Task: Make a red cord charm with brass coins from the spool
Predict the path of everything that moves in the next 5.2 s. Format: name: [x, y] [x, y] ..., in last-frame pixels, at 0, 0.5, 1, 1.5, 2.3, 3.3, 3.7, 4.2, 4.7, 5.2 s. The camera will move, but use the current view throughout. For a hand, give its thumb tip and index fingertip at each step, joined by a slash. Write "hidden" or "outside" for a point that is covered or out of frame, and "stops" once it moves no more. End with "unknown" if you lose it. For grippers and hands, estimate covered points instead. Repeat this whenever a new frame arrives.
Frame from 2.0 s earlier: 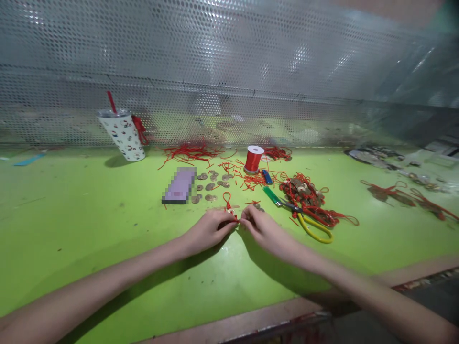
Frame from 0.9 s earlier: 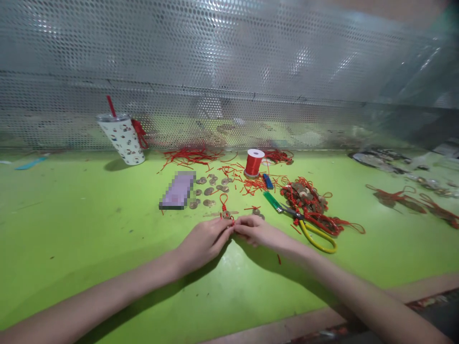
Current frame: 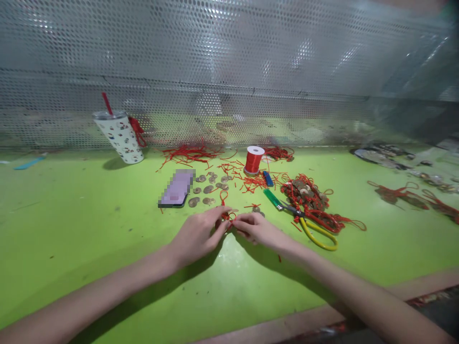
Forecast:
left hand: [227, 221]/[232, 213] [223, 225]/[222, 226] [244, 253]/[245, 246] [226, 227]/[225, 225] [236, 217]/[238, 220] [229, 223]/[232, 223] [230, 225]/[232, 224] [230, 224]/[233, 223] [228, 223]/[230, 222] [228, 220]/[230, 220]
right hand: [230, 222]/[238, 234] [231, 221]/[233, 233] [230, 221]/[236, 230] [231, 219]/[239, 232] [232, 217]/[236, 230] [238, 221]/[234, 223] [238, 215]/[240, 223] [234, 223]/[234, 224] [239, 216]/[239, 218] [235, 217]/[240, 227]

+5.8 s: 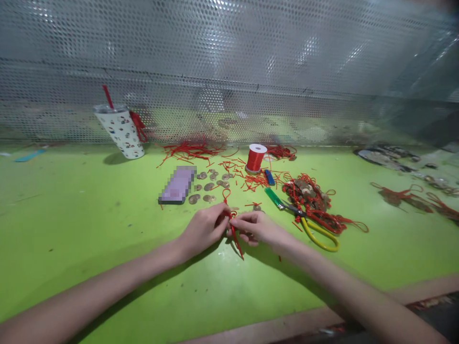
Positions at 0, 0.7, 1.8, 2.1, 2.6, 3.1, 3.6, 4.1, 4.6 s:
red cord charm with brass coins: [232, 220] [232, 213] [231, 210] [228, 209] [231, 215] [227, 210] [227, 213] [227, 216] [233, 223]
left hand: [228, 218]/[231, 219] [237, 214]/[232, 230] [231, 208]/[229, 221] [228, 205]/[222, 219] [233, 213]/[233, 224] [222, 203]/[215, 219] [220, 204]/[214, 220] [222, 207]/[216, 222] [230, 223]/[223, 237]
right hand: [229, 220]/[232, 235] [231, 216]/[233, 225] [227, 226]/[227, 238] [230, 219]/[228, 227] [233, 211]/[234, 219] [238, 205]/[236, 210] [237, 212]/[236, 217] [237, 214]/[233, 216] [238, 211]/[241, 219]

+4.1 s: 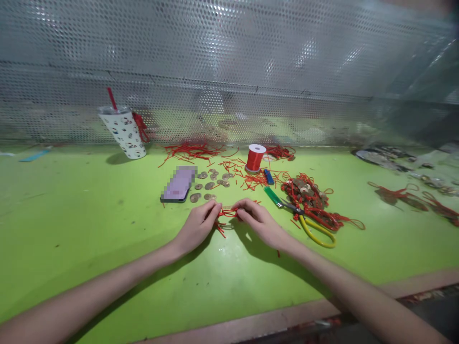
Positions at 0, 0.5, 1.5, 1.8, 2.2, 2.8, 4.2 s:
red cord charm with brass coins: [227, 213] [232, 220] [227, 217] [227, 218] [227, 218] [229, 224] [229, 221]
left hand: [222, 205]/[216, 219] [230, 220]/[223, 233] [233, 220]/[228, 224] [233, 222]/[228, 227] [233, 222]/[228, 226] [234, 235]/[230, 238] [234, 228]/[224, 235]
right hand: [236, 211]/[233, 213] [237, 208]/[240, 216] [232, 218]/[234, 220] [234, 215]/[235, 219] [233, 220]/[234, 223] [233, 221]/[232, 223] [235, 216]/[237, 218]

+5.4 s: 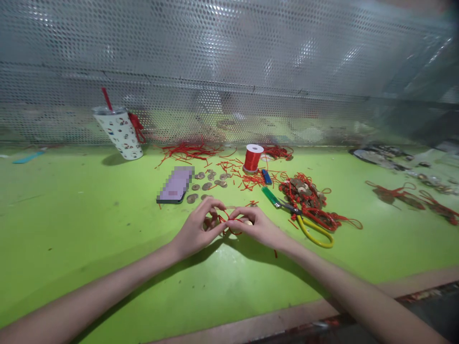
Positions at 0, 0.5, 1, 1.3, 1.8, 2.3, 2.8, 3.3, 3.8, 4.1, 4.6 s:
red cord charm with brass coins: [224, 222] [227, 222] [228, 223] [229, 218] [235, 216] [234, 218] [236, 221] [244, 219] [242, 224] [241, 224] [234, 220]
left hand: [229, 221]/[225, 214] [228, 220]/[228, 218] [227, 218]/[227, 220] [221, 211]/[221, 214] [219, 216]/[229, 211] [230, 244]/[241, 248] [235, 245]/[242, 247] [235, 260]/[247, 263] [240, 224]/[237, 230] [245, 228]/[238, 233] [239, 224]/[235, 226]
right hand: [226, 223]/[226, 228] [227, 219]/[229, 225] [227, 217]/[230, 223] [229, 213]/[234, 221] [232, 208]/[238, 217] [231, 210]/[236, 217] [234, 203]/[235, 214] [240, 195]/[239, 204] [239, 200]/[238, 206] [237, 201]/[235, 206] [231, 209]/[229, 205]

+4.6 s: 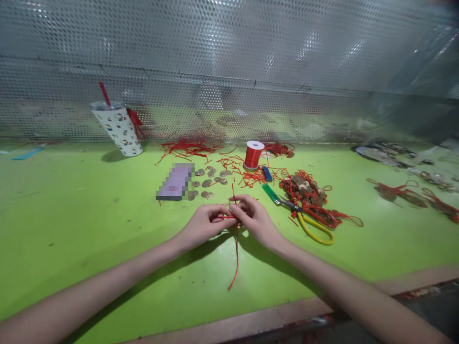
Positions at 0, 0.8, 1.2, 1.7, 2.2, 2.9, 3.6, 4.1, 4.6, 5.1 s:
red cord charm with brass coins: [234, 217] [235, 219] [239, 211] [236, 214] [236, 216] [228, 204] [229, 214] [230, 218] stops
left hand: [239, 221]/[235, 223] [241, 227]/[235, 230] [228, 220]/[232, 220] [216, 223]/[226, 220] [237, 215]/[230, 230] [225, 205]/[220, 214] [229, 215]/[227, 223] [237, 225]/[237, 228] [238, 229]/[227, 234] [239, 232]/[228, 233]
right hand: [231, 206]/[229, 202] [234, 203]/[234, 193] [244, 194]/[235, 201] [236, 205]/[238, 196] [238, 208]/[237, 198] [234, 222]/[227, 218] [234, 212]/[228, 213] [232, 214]/[230, 216] [232, 212]/[229, 212] [231, 210]/[228, 212]

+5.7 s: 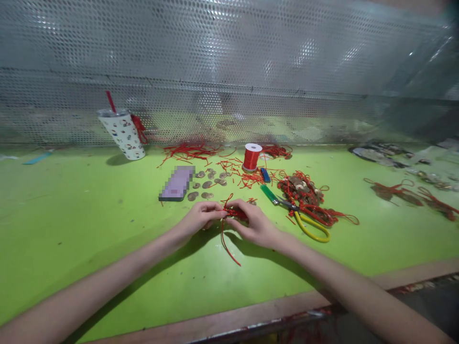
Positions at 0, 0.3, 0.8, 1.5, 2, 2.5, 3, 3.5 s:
left hand: [230, 213]/[223, 220] [230, 213]/[222, 220] [230, 215]/[227, 221] [235, 220]/[232, 222] [239, 231]/[229, 232] [236, 215]/[230, 225] [229, 212]/[228, 218] [227, 211]/[227, 217]
right hand: [227, 220]/[225, 213] [229, 220]/[225, 212] [229, 217]/[228, 217] [229, 214]/[229, 219] [230, 211]/[230, 215] [233, 205]/[232, 214] [231, 207]/[229, 212] [227, 221]/[226, 212]

